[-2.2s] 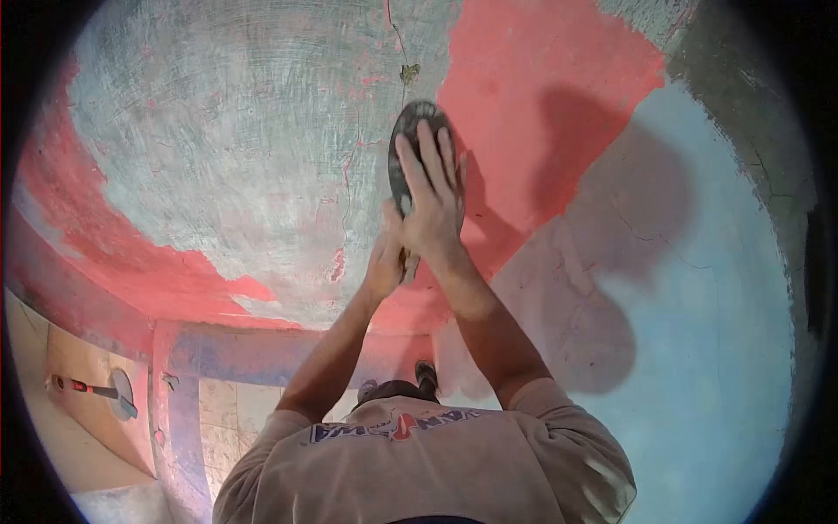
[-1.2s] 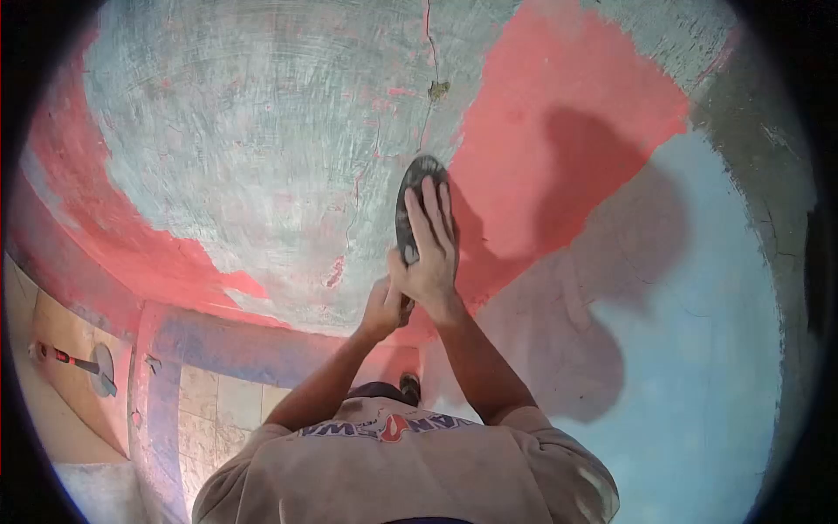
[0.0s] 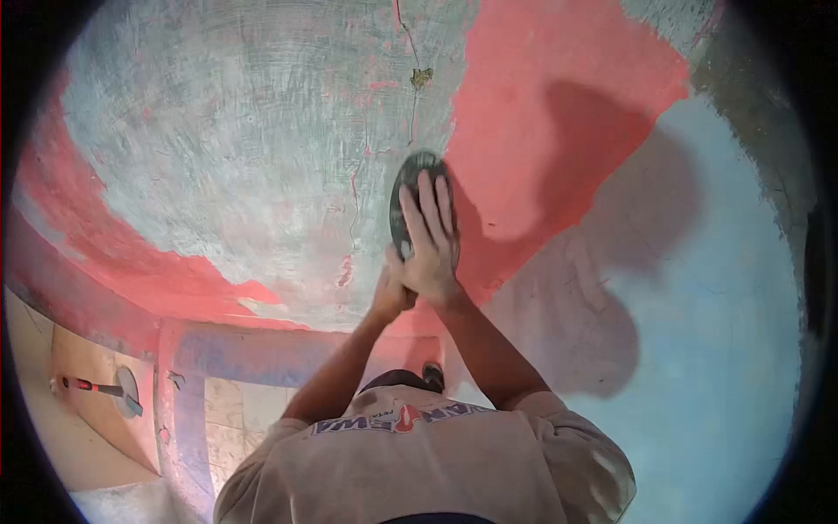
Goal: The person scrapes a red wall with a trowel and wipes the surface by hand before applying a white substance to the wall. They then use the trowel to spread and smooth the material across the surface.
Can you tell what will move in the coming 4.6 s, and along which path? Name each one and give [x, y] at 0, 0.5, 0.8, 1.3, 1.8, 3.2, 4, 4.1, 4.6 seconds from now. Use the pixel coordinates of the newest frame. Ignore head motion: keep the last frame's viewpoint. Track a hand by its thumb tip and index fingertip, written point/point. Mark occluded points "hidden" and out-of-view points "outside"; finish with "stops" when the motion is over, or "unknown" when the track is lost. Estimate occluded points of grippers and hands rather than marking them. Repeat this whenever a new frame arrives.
dark oval-bladed trowel: [420, 215] [427, 231] [437, 206] [429, 228] [436, 218] [440, 193] [435, 206] [442, 186] [439, 206]
left hand: [406, 256]/[419, 269] [416, 267]/[423, 278] [421, 258]/[429, 275] [420, 272]/[430, 281] [420, 265]/[431, 271] [429, 254]/[438, 250] [427, 265]/[436, 260] [431, 251]/[440, 258] [420, 253]/[425, 285]
right hand: [398, 244]/[405, 189] [409, 253]/[418, 206] [413, 239]/[424, 187] [411, 254]/[418, 207] [410, 249]/[422, 197] [414, 229]/[425, 175] [419, 239]/[427, 189] [421, 224]/[432, 169] [455, 203]/[448, 200]

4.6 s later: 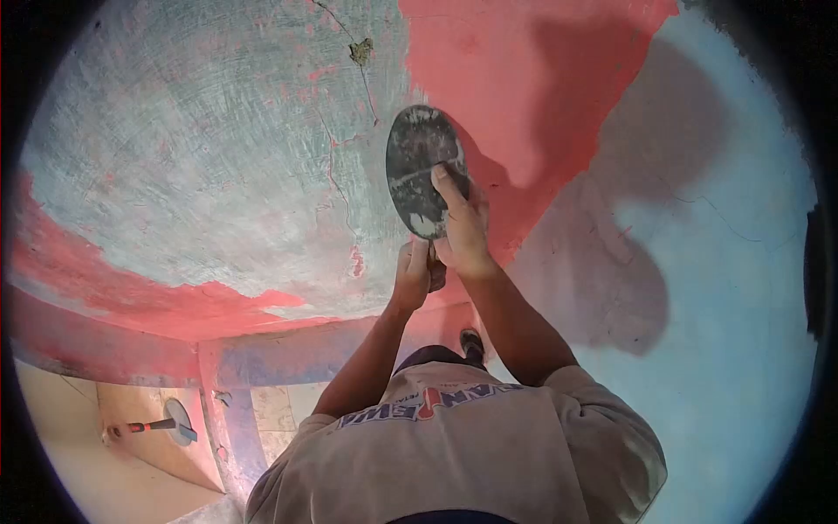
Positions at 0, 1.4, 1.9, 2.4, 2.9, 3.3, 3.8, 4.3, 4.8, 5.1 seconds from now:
dark oval-bladed trowel: [426, 181] [426, 210] [426, 194] [429, 180] [425, 189] [428, 192] [429, 206] stops
left hand: [418, 234]/[430, 267] [433, 254]/[437, 284] [434, 248]/[435, 276] [436, 244]/[441, 268] [434, 244]/[433, 274] [435, 247]/[435, 276] [436, 253]/[437, 280] [436, 259]/[437, 286] [432, 256]/[431, 282] [435, 260]/[435, 268]
right hand: [440, 176]/[432, 173] [439, 172]/[429, 177] [438, 161]/[428, 163] [441, 153]/[432, 158] [438, 157]/[432, 166] [445, 160]/[441, 173] [446, 170]/[443, 181] stops

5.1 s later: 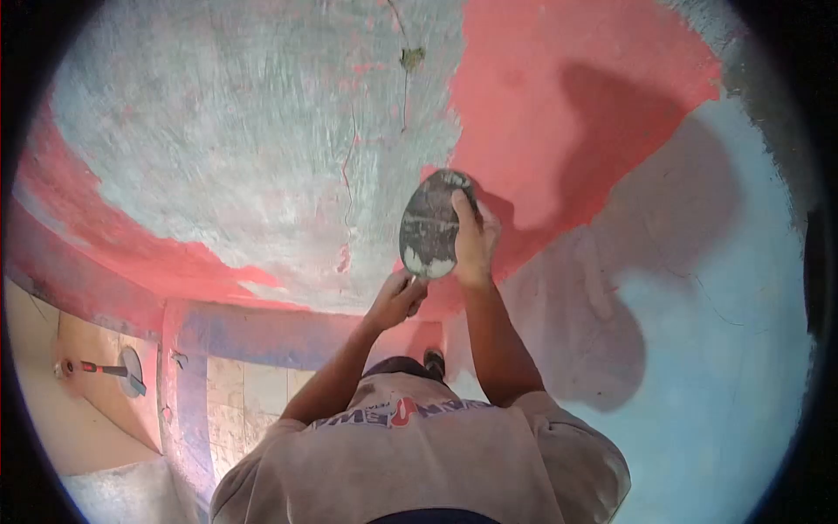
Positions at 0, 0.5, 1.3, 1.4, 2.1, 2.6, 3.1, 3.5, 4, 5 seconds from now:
dark oval-bladed trowel: [436, 229] [443, 223] [440, 222] [438, 224] [444, 208] [429, 229] [439, 205] [444, 199] [449, 192] [443, 211]
left hand: [424, 277]/[422, 285] [435, 265]/[444, 273] [433, 279]/[436, 299] [430, 277]/[434, 299] [436, 269]/[437, 289] [422, 278]/[423, 298] [428, 268]/[429, 292] [431, 266]/[430, 286] [437, 263]/[434, 286] [433, 271]/[430, 297]
right hand: [462, 191]/[451, 193] [467, 185]/[456, 192] [462, 210]/[454, 207] [461, 210]/[453, 206] [471, 194]/[457, 190] [455, 208]/[448, 212] [468, 196]/[458, 197] [473, 188]/[460, 183] [477, 180]/[462, 175] [469, 189]/[457, 180]

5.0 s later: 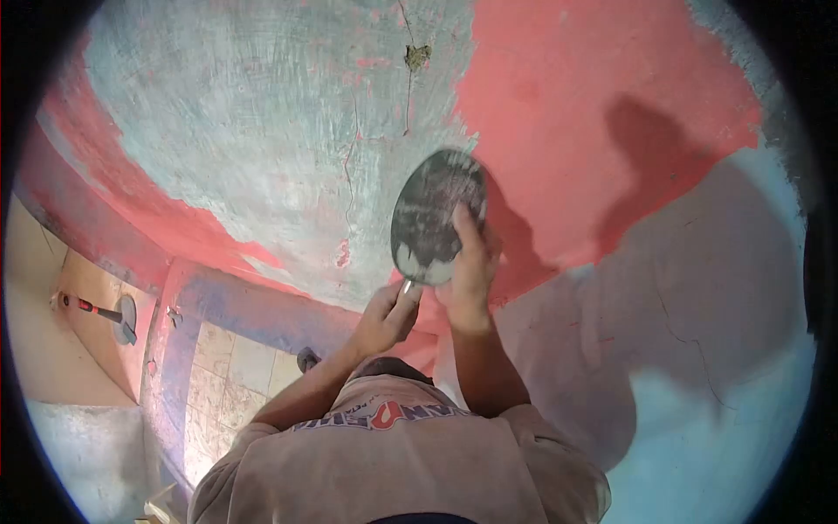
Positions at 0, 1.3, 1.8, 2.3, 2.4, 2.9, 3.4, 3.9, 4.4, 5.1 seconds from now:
dark oval-bladed trowel: [436, 223] [439, 201] [433, 212] [429, 235] [428, 227] [430, 191] [425, 199] [412, 220] [421, 231] [435, 239]
left hand: [416, 284]/[409, 310] [414, 275]/[407, 300] [416, 276]/[412, 301] [413, 289]/[406, 314] [411, 286]/[405, 312] [411, 263]/[407, 288] [409, 268]/[403, 295] [401, 277]/[397, 301] [408, 287]/[403, 310] [421, 292]/[416, 315]
right hand: [466, 205]/[456, 193] [473, 186]/[460, 186] [466, 190]/[452, 197] [461, 207]/[447, 209] [461, 197]/[447, 200] [462, 171]/[449, 177] [460, 171]/[446, 176] [445, 184]/[432, 189] [456, 201]/[442, 210] [466, 212]/[456, 210]

